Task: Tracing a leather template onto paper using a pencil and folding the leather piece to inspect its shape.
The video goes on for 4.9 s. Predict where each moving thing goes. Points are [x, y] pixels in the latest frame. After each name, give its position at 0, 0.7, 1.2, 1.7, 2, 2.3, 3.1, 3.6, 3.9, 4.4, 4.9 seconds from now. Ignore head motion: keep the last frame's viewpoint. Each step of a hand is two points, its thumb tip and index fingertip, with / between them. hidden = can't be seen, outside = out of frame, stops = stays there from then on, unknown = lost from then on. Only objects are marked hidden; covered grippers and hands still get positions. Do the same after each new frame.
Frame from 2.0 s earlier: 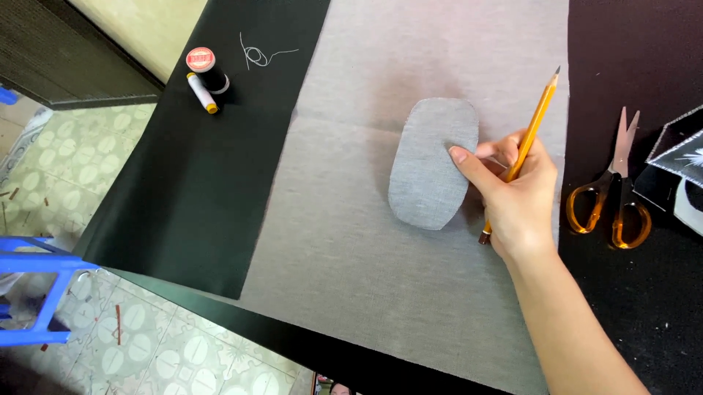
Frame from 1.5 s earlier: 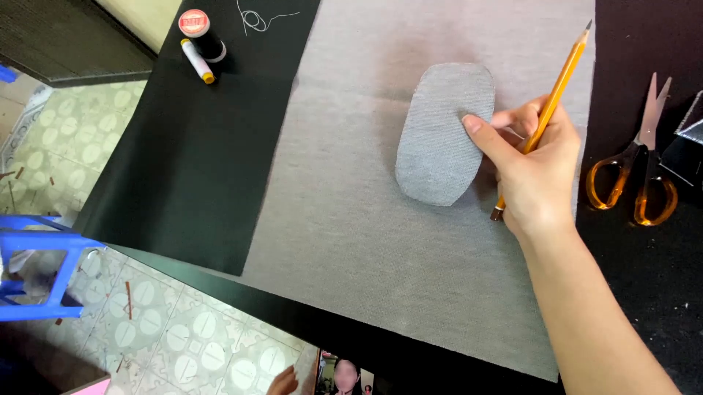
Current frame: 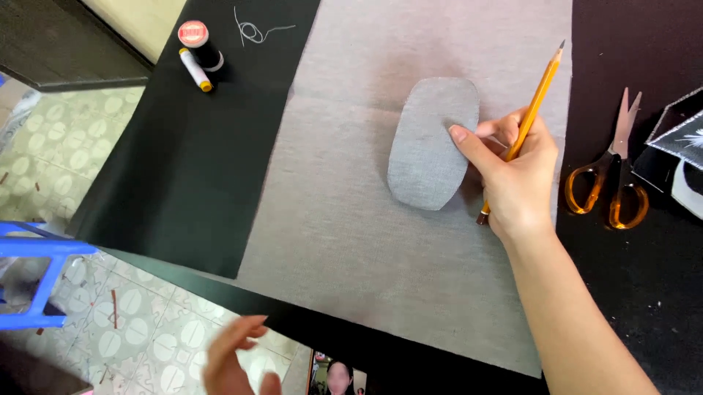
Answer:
oval black and gray leather piece: [433, 143] [435, 138] [436, 139] [465, 118] [470, 112] [474, 107] [457, 121] [459, 119] [467, 123] [462, 136] [452, 143]
yellow pencil: [522, 134] [524, 129] [524, 132] [548, 129] [548, 130] [550, 129] [547, 126] [543, 128] [547, 128] stops
right hand: [459, 132]/[508, 143] [457, 123]/[506, 137] [458, 123]/[506, 139] [505, 103]/[535, 131] [503, 108]/[533, 135] [499, 109]/[530, 136] [519, 102]/[523, 126] [485, 114]/[521, 133] [488, 112]/[524, 138] [483, 110]/[529, 130] [492, 108]/[524, 133]

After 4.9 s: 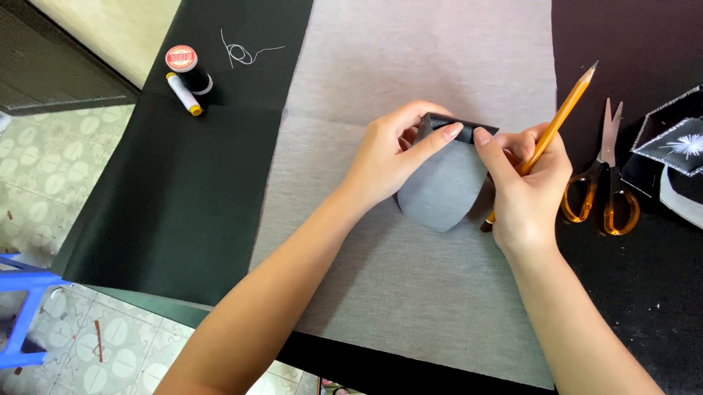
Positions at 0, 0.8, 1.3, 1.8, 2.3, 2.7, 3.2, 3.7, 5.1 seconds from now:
oval black and gray leather piece: [447, 169] [455, 178] [455, 180] [444, 177] [451, 176] [450, 176] [454, 167] [454, 166] [462, 138]
left hand: [454, 130]/[453, 119] [450, 128]/[435, 152] [448, 126]/[430, 154] [453, 129]/[453, 118] [453, 133]/[456, 112] [449, 123]/[453, 117] [453, 140]/[461, 119] [454, 133]/[454, 126] [450, 140]/[449, 119]
right hand: [483, 132]/[516, 156] [478, 129]/[509, 159] [492, 127]/[517, 161] [467, 141]/[512, 167] [466, 143]/[514, 163] [468, 144]/[520, 163] [463, 144]/[517, 162] stops

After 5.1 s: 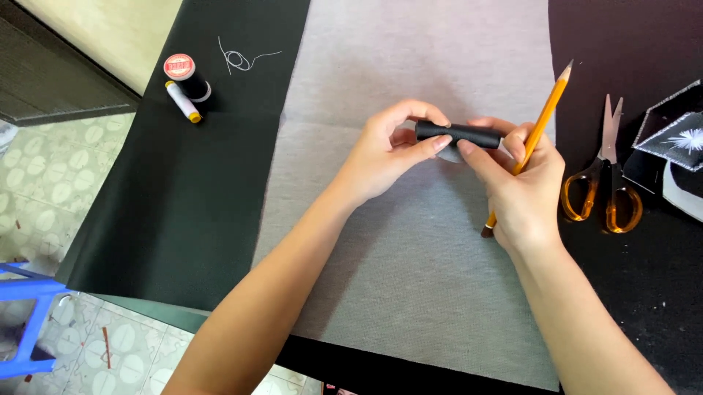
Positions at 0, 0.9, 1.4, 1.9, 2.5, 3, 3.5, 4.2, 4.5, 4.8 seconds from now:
oval black and gray leather piece: [457, 137] [462, 133] [451, 132] [454, 130] [452, 136] [453, 129] [468, 132] [462, 134] [470, 134] [471, 141]
yellow pencil: [528, 149] [531, 151] [522, 153] [522, 153] [514, 157] [518, 156] [532, 150] [558, 161] [562, 162] [554, 165]
left hand: [445, 140]/[444, 118] [449, 138]/[443, 93] [453, 135]/[447, 104] [456, 135]/[447, 100] [459, 135]/[455, 112] [453, 127]/[450, 104] [434, 122]/[437, 105] [404, 100]/[421, 94] [423, 119]/[441, 107] [443, 127]/[455, 111]
right hand: [459, 140]/[509, 161] [464, 138]/[514, 164] [449, 146]/[513, 163] [451, 147]/[510, 166] [463, 132]/[506, 159] [471, 135]/[511, 164] [454, 153]/[511, 166] [530, 128]/[550, 165] [526, 130]/[554, 165] [504, 138]/[545, 167]

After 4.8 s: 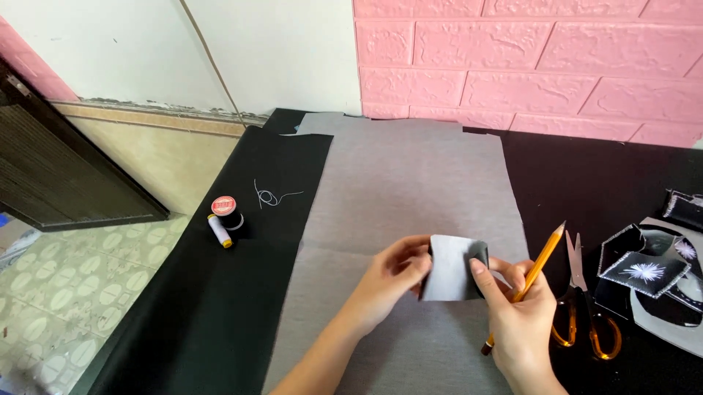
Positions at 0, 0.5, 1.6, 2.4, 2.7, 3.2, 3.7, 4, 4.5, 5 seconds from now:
oval black and gray leather piece: [454, 268] [439, 262] [439, 269] [446, 262] [449, 262] [442, 262] [439, 256] [442, 259] [436, 262] [440, 267]
yellow pencil: [524, 289] [511, 288] [505, 286] [508, 275] stops
left hand: [429, 258]/[438, 243] [425, 251]/[427, 255] [430, 257]/[438, 245] [437, 254]/[439, 238] [429, 254]/[433, 243] [436, 259]/[432, 244] [431, 252]/[424, 241] [438, 254]/[421, 226] [431, 253]/[418, 222] [443, 261]/[433, 230]
right hand: [481, 265]/[518, 290] [484, 265]/[506, 290] [459, 263]/[497, 288] [456, 258]/[495, 279] [470, 256]/[494, 278] [455, 259]/[490, 277] [449, 261]/[493, 278] [453, 258]/[496, 279] [478, 253]/[493, 282] [455, 259]/[490, 281]

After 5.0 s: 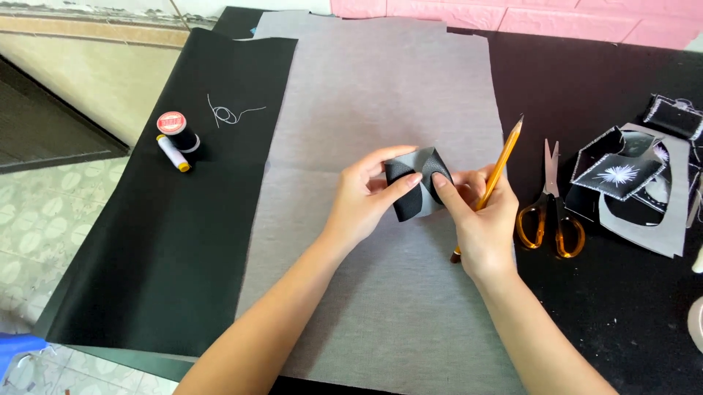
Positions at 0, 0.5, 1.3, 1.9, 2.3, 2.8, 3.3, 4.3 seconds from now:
oval black and gray leather piece: [418, 183] [417, 187] [419, 181] [417, 185] [417, 191] [409, 180] [405, 175] [417, 199]
left hand: [422, 177]/[413, 144] [421, 178]/[411, 138] [421, 177]/[404, 141] [417, 175]/[404, 139] [421, 180]/[406, 144] [409, 170]/[394, 141] [406, 165]/[387, 138] [422, 189]/[411, 137]

